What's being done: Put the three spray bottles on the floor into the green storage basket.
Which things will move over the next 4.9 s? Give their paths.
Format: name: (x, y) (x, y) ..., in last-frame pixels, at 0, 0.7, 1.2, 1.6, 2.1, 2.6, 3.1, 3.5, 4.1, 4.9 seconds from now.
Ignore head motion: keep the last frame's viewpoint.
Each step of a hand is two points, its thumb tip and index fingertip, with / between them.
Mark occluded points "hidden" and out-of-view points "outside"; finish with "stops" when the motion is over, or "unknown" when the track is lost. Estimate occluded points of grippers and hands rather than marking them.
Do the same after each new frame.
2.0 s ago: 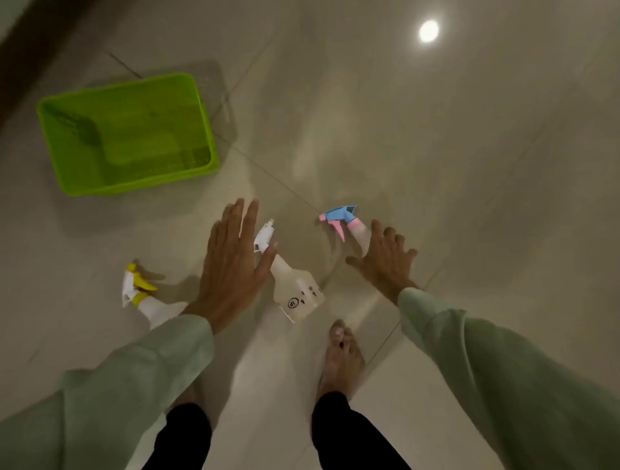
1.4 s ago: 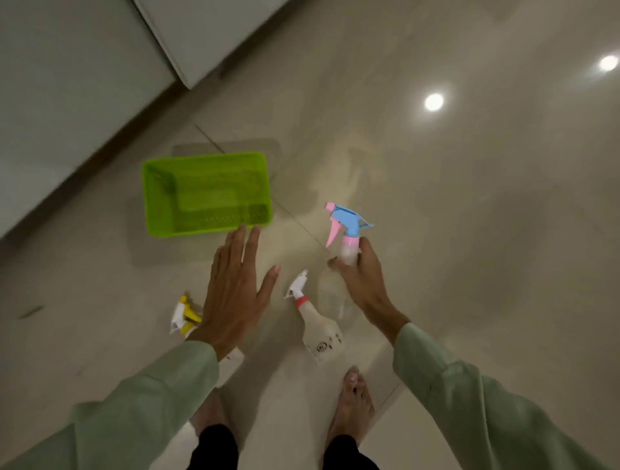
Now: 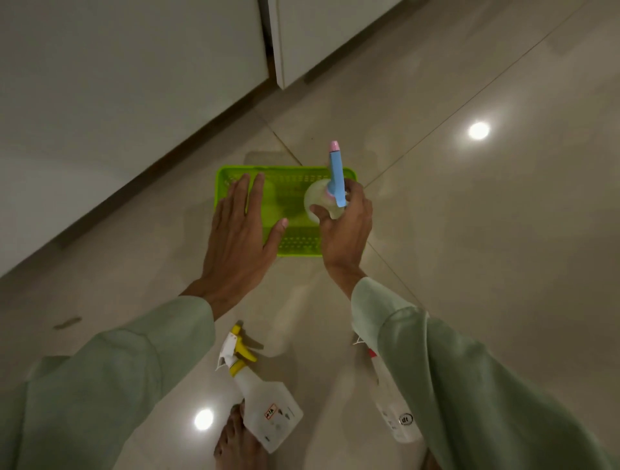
spray bottle with white trigger and red collar: (391, 402) (391, 402) (388, 371) (340, 295) (246, 184) (238, 194) (244, 196) stops
spray bottle with yellow and white trigger: (265, 404) (265, 404) (265, 404) (265, 404) (265, 404) (265, 404) (265, 404) (243, 392) (256, 353) (276, 221)
left hand: (283, 218)/(257, 176) (332, 343)/(307, 291) (339, 357)/(320, 312) (277, 276)/(243, 222) (194, 189)/(169, 144) (194, 212)/(170, 175) (188, 250)/(165, 209) (186, 348)/(165, 308) (172, 362)/(147, 318) (221, 254)/(196, 213)
right hand: (312, 208)/(340, 185) (374, 368)/(398, 340) (382, 366)/(385, 353) (326, 308)/(333, 280) (256, 198)/(250, 175) (245, 206)/(241, 190) (257, 278)/(267, 243) (218, 403)/(251, 361) (242, 366)/(256, 346) (267, 230)/(278, 202)

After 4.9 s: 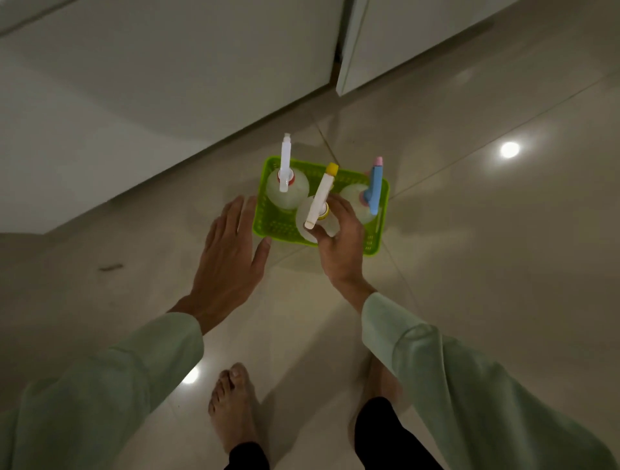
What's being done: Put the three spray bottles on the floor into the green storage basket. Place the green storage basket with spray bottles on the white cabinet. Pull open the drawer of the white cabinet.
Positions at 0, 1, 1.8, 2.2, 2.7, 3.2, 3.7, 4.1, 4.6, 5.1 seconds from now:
spray bottle with blue and pink trigger: (359, 201) (359, 201) (365, 202) (389, 176) outside outside outside outside stops
spray bottle with white trigger and red collar: (287, 187) (287, 187) (284, 185) (252, 170) outside outside outside outside stops
spray bottle with yellow and white trigger: (315, 218) (318, 221) (320, 222) (320, 221) outside outside outside outside stops
green storage basket: (322, 206) (322, 206) (322, 206) (321, 196) outside outside outside outside stops
white cabinet drawer: (160, 92) (160, 92) (160, 92) (160, 92) (160, 92) (160, 92) (160, 92) (160, 92) (160, 92) (159, 129)
left hand: (266, 239)/(250, 200) (263, 219)/(241, 192) (251, 235)/(257, 197) (211, 255)/(202, 197) outside outside outside outside (44, 179)/(88, 188) (81, 197)/(116, 177)
right hand: (307, 225)/(320, 201) (371, 245)/(390, 228) (383, 256)/(374, 224) (422, 259)/(404, 218) (613, 17)/outside outside outside outside (214, 97)/(205, 127) (253, 105)/(217, 120)

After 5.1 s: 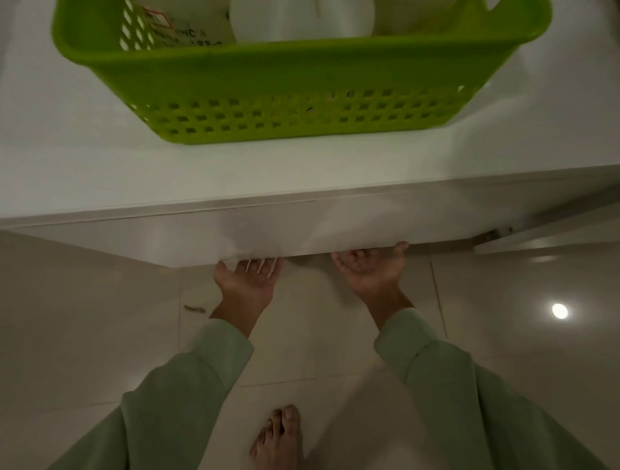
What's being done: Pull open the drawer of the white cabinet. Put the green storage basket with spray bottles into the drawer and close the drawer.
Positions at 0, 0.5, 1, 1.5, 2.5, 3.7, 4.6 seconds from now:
spray bottle with blue and pink trigger: (412, 15) (412, 15) (412, 15) (412, 15) outside (429, 325) (392, 326)
spray bottle with white trigger and red collar: (189, 19) (189, 19) (189, 19) (189, 19) outside (250, 345) (285, 349)
spray bottle with yellow and white trigger: (302, 19) (302, 19) (302, 19) (302, 19) outside (354, 419) (348, 381)
green storage basket: (302, 68) (302, 68) (302, 68) (302, 68) (300, 21) (344, 367) (343, 356)
white cabinet drawer: (315, 225) (386, 330) (441, 442) (398, 452) (349, 384) stops
left hand: (226, 255)/(255, 245) (278, 358)/(279, 335) (298, 444)/(292, 369) outside (126, 23)/(133, 47) outside (269, 438)/(250, 407)
right hand: (402, 237)/(358, 230) (405, 342)/(398, 334) (463, 407)/(418, 344) outside (495, 14)/(499, 8) (513, 431)/(482, 355) (433, 363)/(440, 358)

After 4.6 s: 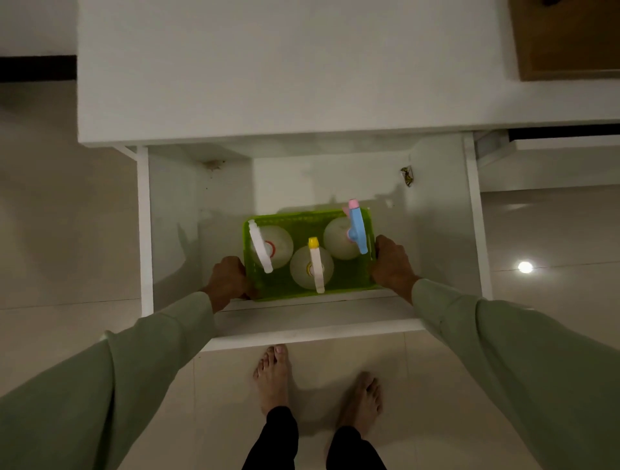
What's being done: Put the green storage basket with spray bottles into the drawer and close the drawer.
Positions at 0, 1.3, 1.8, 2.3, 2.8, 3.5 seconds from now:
white cabinet drawer: (312, 262) (312, 262) (314, 253) (310, 216) (305, 164) (305, 161)
left hand: (260, 299)/(248, 281) (245, 364)/(239, 335) (233, 339)/(235, 321) (236, 248)/(209, 179) (226, 160)/(227, 103) (232, 157)/(230, 99)
right hand: (370, 261)/(375, 258) (401, 347)/(404, 317) (401, 325)/(400, 306) (401, 236)/(399, 188) (401, 157)/(376, 100) (383, 152)/(374, 94)

